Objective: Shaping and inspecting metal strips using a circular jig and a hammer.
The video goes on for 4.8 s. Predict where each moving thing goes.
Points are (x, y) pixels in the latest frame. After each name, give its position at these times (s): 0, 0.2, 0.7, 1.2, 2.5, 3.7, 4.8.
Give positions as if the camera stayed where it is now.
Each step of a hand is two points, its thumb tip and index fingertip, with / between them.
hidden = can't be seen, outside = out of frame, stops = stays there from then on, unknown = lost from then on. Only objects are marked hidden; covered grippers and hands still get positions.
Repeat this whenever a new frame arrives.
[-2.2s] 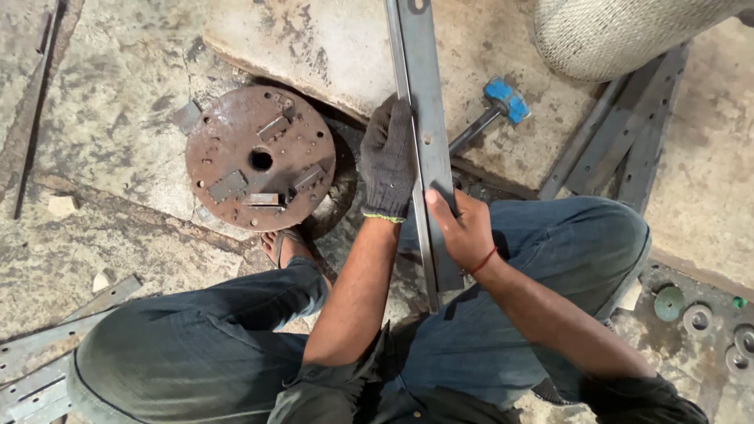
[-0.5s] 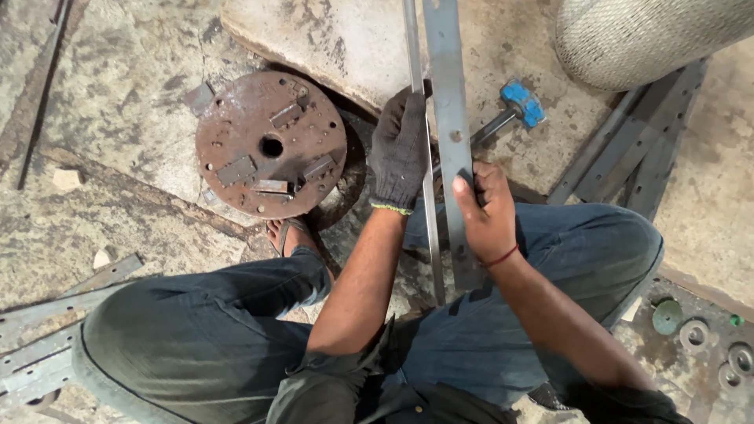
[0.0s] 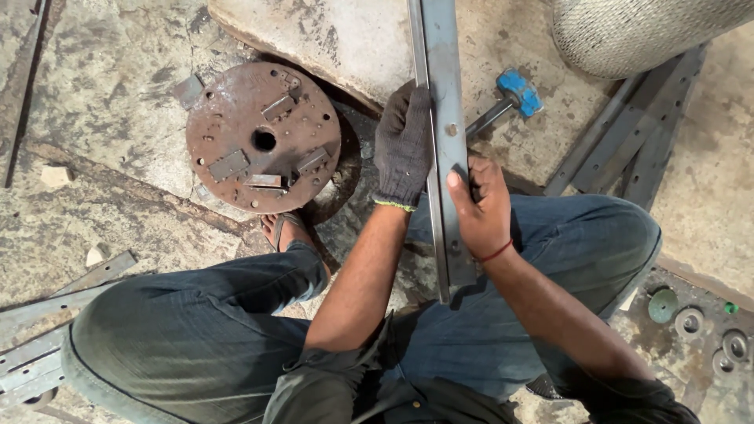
flat metal strip with holes: (449, 122) (449, 122) (452, 122) (456, 118) (458, 126) (451, 130) (347, 137)
long narrow metal straightedge: (431, 132) (433, 133) (437, 134) (447, 131) (450, 140) (415, 151) (356, 212)
left hand: (425, 91)/(427, 90) (425, 91)/(430, 85) (428, 96)/(432, 92) (432, 99)/(439, 104) (435, 104)/(438, 106) (411, 116)/(415, 117) (355, 189)/(361, 198)
right hand: (452, 177)/(459, 166) (453, 177)/(460, 166) (454, 173)/(461, 164) (455, 170)/(463, 162) (459, 174)/(466, 165) (453, 177)/(459, 168) (370, 179)/(378, 168)

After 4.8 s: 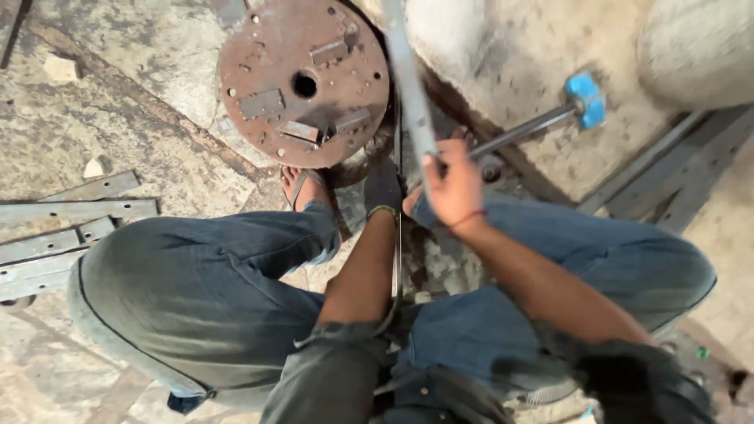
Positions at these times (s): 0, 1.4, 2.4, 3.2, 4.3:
flat metal strip with holes: (416, 106) (362, 97) (371, 98) (372, 97) (378, 89)
long narrow metal straightedge: (398, 188) (402, 151) stops
blue-headed hammer: (536, 125) (553, 135) (524, 129) (384, 95) (433, 92)
left hand: (393, 161)/(395, 171) (393, 165)/(386, 159) (394, 152)/(391, 162) (427, 175)/(393, 149) (401, 144)/(401, 157)
right hand: (427, 158)/(439, 148) (558, 111)/(551, 121) (505, 133)/(506, 141) (382, 116)/(402, 115) (418, 127)/(430, 136)

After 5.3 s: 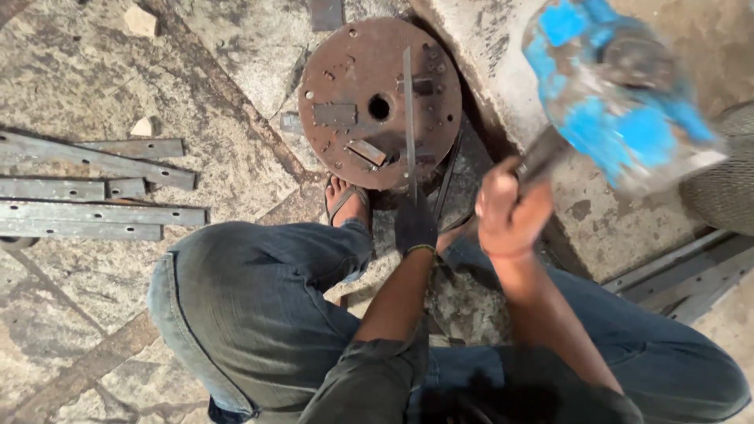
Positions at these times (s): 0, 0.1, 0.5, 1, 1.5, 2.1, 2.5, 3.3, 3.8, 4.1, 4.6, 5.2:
flat metal strip with holes: (410, 132) (411, 128) (409, 141) (405, 147) (411, 115) (409, 117) (409, 124) (407, 130) (397, 130) (398, 129) (471, 155) (501, 184)
long narrow metal straightedge: (442, 198) (442, 198) (442, 198) (442, 198) (442, 198) (442, 198) (442, 198) (442, 198) (442, 198) (442, 198) (442, 198) (414, 223)
blue-headed hammer: (551, 147) (488, 127) (483, 145) (437, 127) (540, 164) (459, 192) (505, 129) (572, 161) (582, 162) (590, 171) (579, 164) (579, 164)
left hand: (422, 190)/(415, 199) (422, 189)/(415, 198) (423, 197)/(412, 209) (422, 202)/(414, 215) (420, 172)/(416, 190) (421, 179)/(417, 193) (421, 183)/(416, 193) (419, 189)/(403, 198) (414, 190)/(395, 200) (415, 189)/(398, 200) (440, 217)/(448, 198) (405, 225)/(396, 219)
right hand: (497, 182)/(488, 182) (462, 153)/(475, 145) (458, 178)/(476, 175) (426, 153)/(443, 152) (498, 205)/(498, 200) (442, 219)/(447, 222) (466, 160)/(461, 161) (544, 167)/(564, 166) (539, 172)/(563, 165) (538, 176)/(571, 168) (471, 165)/(456, 169) (502, 194)/(493, 181)

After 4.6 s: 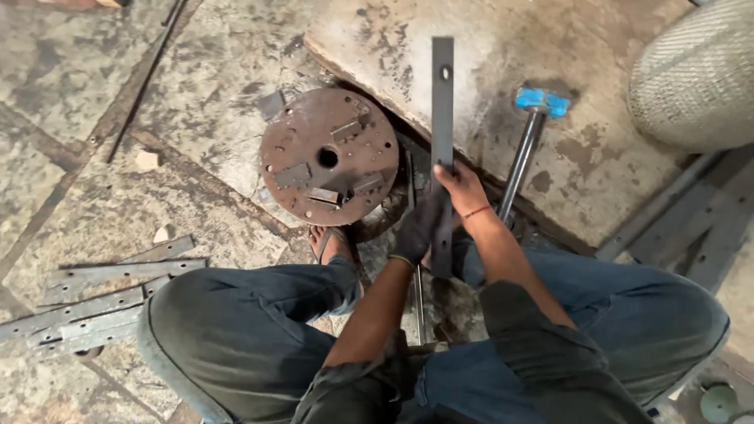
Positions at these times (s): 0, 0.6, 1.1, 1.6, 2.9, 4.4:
flat metal strip with holes: (442, 155) (456, 171) (454, 167) (448, 186) (482, 164) (483, 177)
long narrow metal straightedge: (415, 241) (410, 233) (406, 215) (418, 217) (462, 152) (466, 171)
left hand: (434, 217)/(437, 198) (415, 235)/(406, 231) (412, 223)/(402, 220) (417, 240)/(408, 234) (464, 117)/(471, 120) (467, 119)/(471, 133)
right hand: (440, 164)/(434, 171) (456, 179)/(452, 171) (447, 178)/(456, 169) (442, 185)/(448, 177) (475, 184)/(486, 172) (479, 186)/(488, 172)

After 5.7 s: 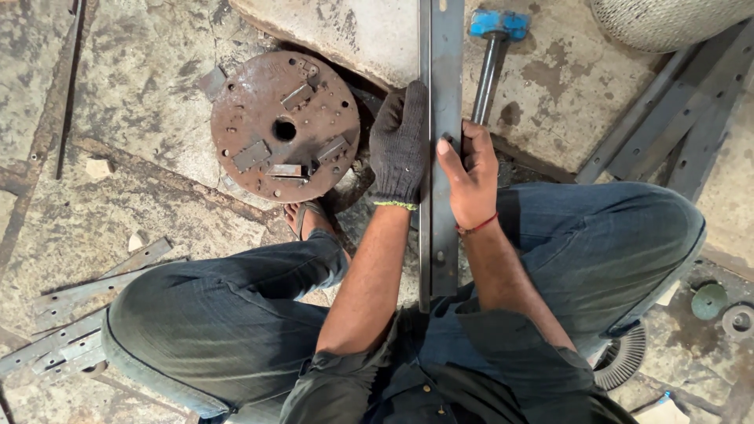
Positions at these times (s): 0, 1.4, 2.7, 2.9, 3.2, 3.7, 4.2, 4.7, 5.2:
flat metal strip with holes: (445, 135) (445, 137) (446, 145) (448, 147) (450, 146) (452, 147) (456, 147) stops
long narrow metal straightedge: (425, 137) (427, 140) (425, 139) (429, 141) (430, 142) (432, 144) (437, 147) stops
left hand: (417, 90)/(424, 107) (418, 94)/(425, 109) (420, 94)/(424, 94) (423, 98)/(428, 97) (426, 101)/(431, 103) (425, 101)/(431, 104) (433, 104)/(438, 107) (436, 108)/(442, 115) (440, 107)/(445, 118)
right hand: (443, 144)/(450, 128) (441, 147)/(450, 132) (444, 152)/(451, 130) (448, 148)/(456, 128) (449, 149)/(458, 128) (452, 146)/(461, 127) (457, 145)/(467, 124) (458, 139)/(466, 119) (459, 138)/(470, 117)

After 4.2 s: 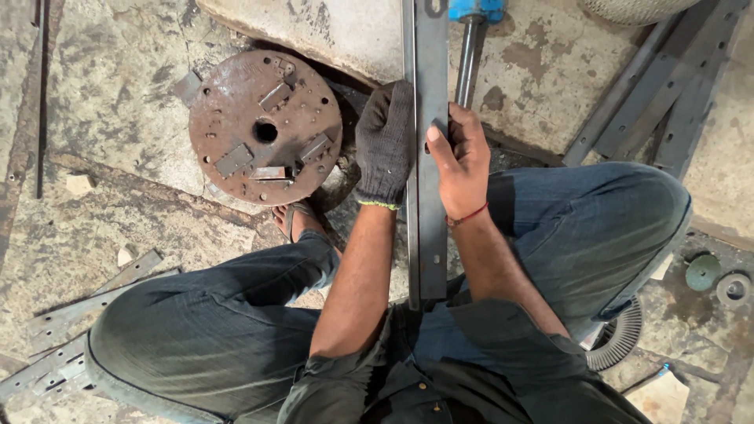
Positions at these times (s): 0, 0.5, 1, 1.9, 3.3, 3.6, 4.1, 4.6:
flat metal strip with holes: (432, 133) (434, 126) (436, 130) (445, 136) stops
long narrow metal straightedge: (412, 134) (415, 134) (415, 138) (392, 130) (428, 137) stops
left hand: (404, 89)/(411, 92) (408, 94)/(416, 101) (412, 92)/(420, 103) (382, 85)/(399, 88) (431, 97)/(435, 93) (434, 98)/(438, 94) (428, 95)/(433, 99) (429, 97)/(433, 103)
right hand: (433, 132)/(443, 109) (434, 124)/(442, 103) (435, 123)/(445, 100) (440, 129)/(425, 128) (459, 111)/(449, 142) stops

